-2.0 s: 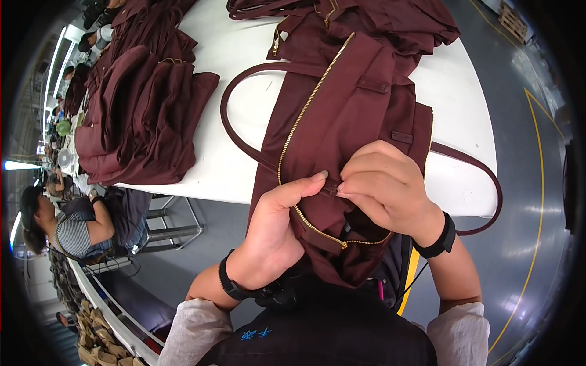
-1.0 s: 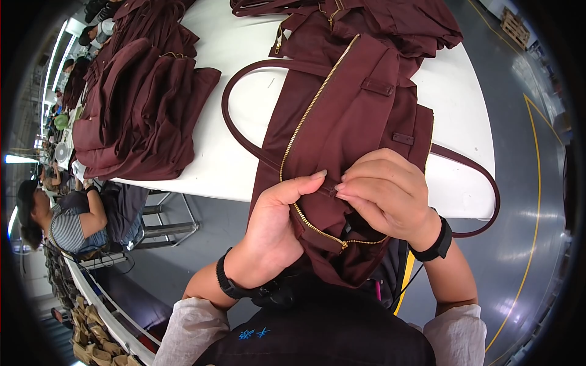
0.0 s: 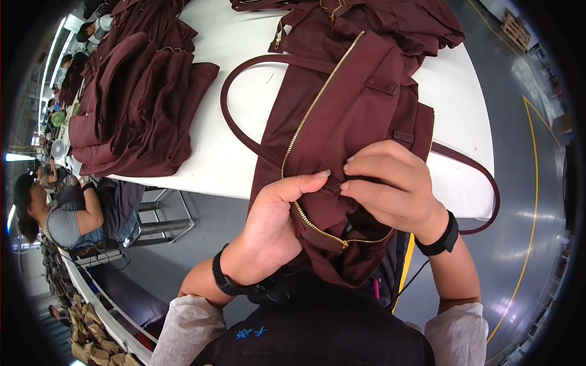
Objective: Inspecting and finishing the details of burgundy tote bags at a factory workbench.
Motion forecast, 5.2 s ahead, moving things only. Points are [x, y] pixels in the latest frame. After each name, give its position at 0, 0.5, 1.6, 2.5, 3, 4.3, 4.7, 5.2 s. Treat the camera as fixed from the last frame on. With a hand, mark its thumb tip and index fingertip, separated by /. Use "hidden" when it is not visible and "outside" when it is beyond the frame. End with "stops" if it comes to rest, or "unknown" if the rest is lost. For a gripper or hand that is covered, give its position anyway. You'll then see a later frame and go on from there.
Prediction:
left hand: [319, 172]/[336, 170] [321, 173]/[334, 171] [328, 176]/[343, 166] [328, 175]/[345, 180] [324, 173]/[341, 175] [325, 177]/[343, 184] [328, 175]/[345, 184] [322, 174]/[339, 182]
right hand: [355, 194]/[351, 186] [350, 193]/[349, 188] [354, 204]/[360, 199] [350, 202]/[349, 197] [348, 193]/[344, 197] stops

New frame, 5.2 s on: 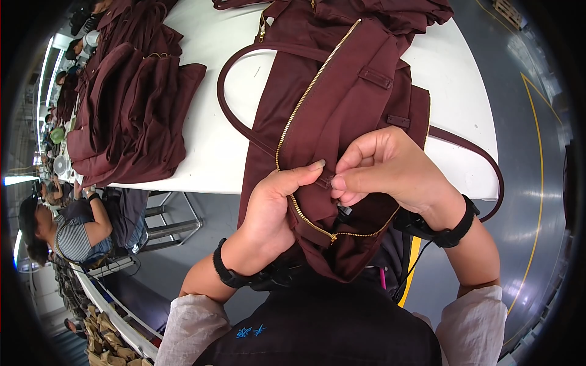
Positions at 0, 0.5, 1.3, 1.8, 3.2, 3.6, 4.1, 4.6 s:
left hand: [312, 162]/[331, 169] [308, 164]/[331, 163] [306, 167]/[325, 161] [307, 166]/[324, 159] [306, 169]/[323, 165] stops
right hand: [339, 178]/[338, 179] [340, 191]/[347, 182] [343, 199]/[347, 189] [344, 196]/[347, 186] [337, 195]/[343, 193] [337, 194]/[344, 187] [338, 197]/[342, 194] unknown

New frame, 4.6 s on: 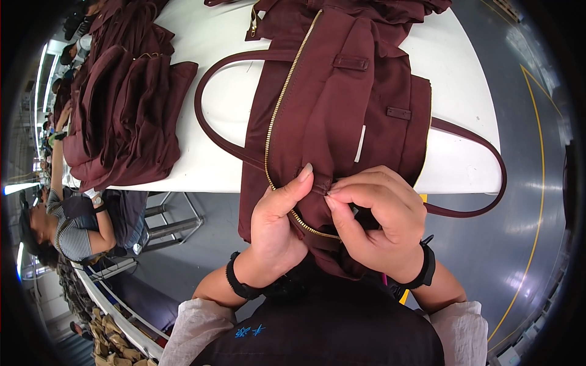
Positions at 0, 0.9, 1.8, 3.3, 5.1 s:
left hand: [304, 169]/[320, 164] [310, 170]/[324, 161] [320, 178]/[332, 165] [302, 170]/[323, 149] [264, 163]/[221, 132]

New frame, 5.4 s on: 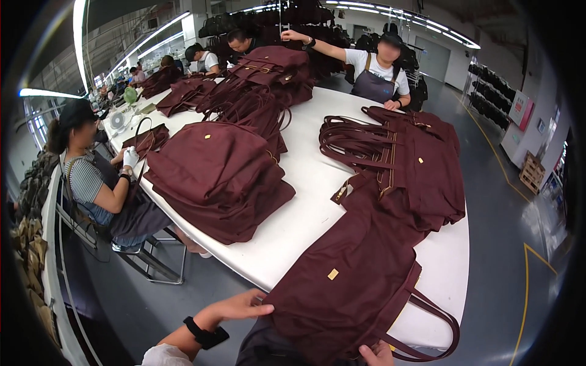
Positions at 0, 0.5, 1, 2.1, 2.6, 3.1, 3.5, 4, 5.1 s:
burgundy tote bag with gold zipper: [346, 282] [363, 275] [210, 104] [203, 169] stops
burgundy tote bag with gold zipper: [426, 167] [426, 167] [426, 167] [411, 177] [367, 246] [357, 227] [359, 262] [360, 265] [381, 282]
left hand: [272, 307]/[268, 301] [299, 298]/[309, 273] [184, 155]/[176, 143] [317, 262]/[321, 247] [303, 263]/[300, 253] [288, 233]/[275, 200] [314, 248]/[305, 211] [312, 281]/[317, 256] [328, 299]/[337, 279]
right hand: [359, 349]/[363, 335] [372, 344]/[383, 326] [357, 232]/[367, 188] [397, 214]/[404, 224] [417, 228]/[436, 214] [436, 239]/[442, 237] [435, 292]/[446, 283] [384, 227]/[403, 215] [420, 241]/[427, 241]

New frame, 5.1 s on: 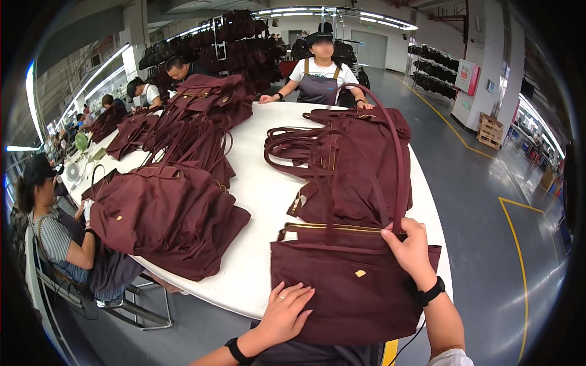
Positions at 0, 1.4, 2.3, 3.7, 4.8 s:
burgundy tote bag with gold zipper: [353, 285] [353, 298] [337, 280] [324, 295] [322, 293]
left hand: [309, 310]/[312, 290] [335, 274]/[337, 269] [330, 299]/[331, 280] [332, 311]/[341, 303] [332, 317]/[339, 299]
right hand: [385, 233]/[392, 232] [375, 326]/[363, 319] [368, 306]/[364, 290] [352, 310]/[352, 304] [350, 304]/[346, 303]

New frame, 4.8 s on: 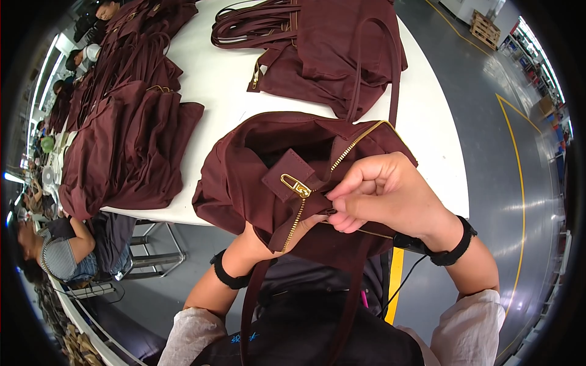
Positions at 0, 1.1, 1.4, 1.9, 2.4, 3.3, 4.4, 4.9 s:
burgundy tote bag with gold zipper: [298, 188] [298, 189] [298, 190] [299, 189] [299, 189] [300, 188] [305, 188] [311, 189]
left hand: [322, 219]/[325, 194] [319, 222]/[320, 194] [321, 222]/[322, 184] [322, 223]/[324, 182] [320, 224]/[318, 188] [324, 221]/[320, 184] [314, 232]/[314, 179] [314, 221]/[324, 171]
right hand: [341, 202]/[335, 201] [346, 211]/[336, 204] [345, 213]/[337, 207] [341, 211]/[337, 208] [337, 203]/[334, 201] [346, 205]/[345, 200] [349, 209]/[352, 204] [341, 223]/[343, 215]

